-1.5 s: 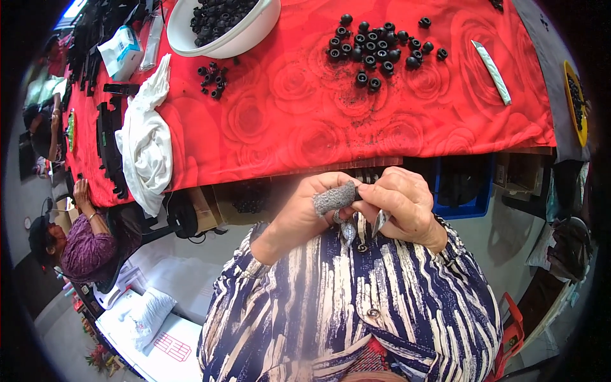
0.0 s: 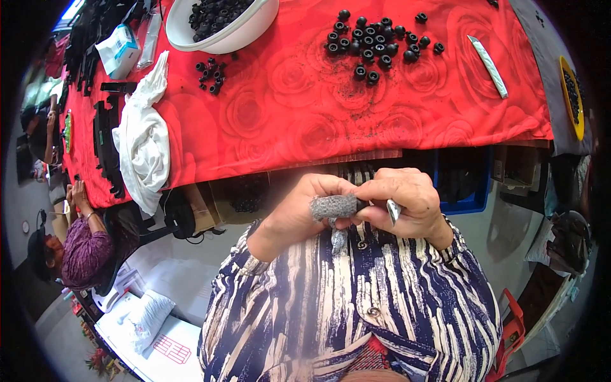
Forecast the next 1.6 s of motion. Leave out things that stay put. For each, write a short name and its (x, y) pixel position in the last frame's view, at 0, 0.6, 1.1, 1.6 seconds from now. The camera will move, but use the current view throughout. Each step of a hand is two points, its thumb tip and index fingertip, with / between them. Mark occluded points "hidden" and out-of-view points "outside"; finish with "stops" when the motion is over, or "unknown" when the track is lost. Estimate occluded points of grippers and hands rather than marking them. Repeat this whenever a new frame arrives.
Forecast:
small black plastic ball cap: (361, 203) (358, 183) (356, 188) (358, 190)
metal trimming blade: (392, 209) (396, 221) (371, 179) (367, 181)
small tool with silvery wrapped handle: (338, 238) (352, 222) stops
left hand: (346, 199)/(362, 198) (345, 192)/(357, 174) (350, 198)/(358, 181) (349, 200)/(357, 180)
right hand: (360, 215)/(359, 189) (365, 209)/(371, 183) (372, 187)/(369, 169) (369, 190)/(366, 171)

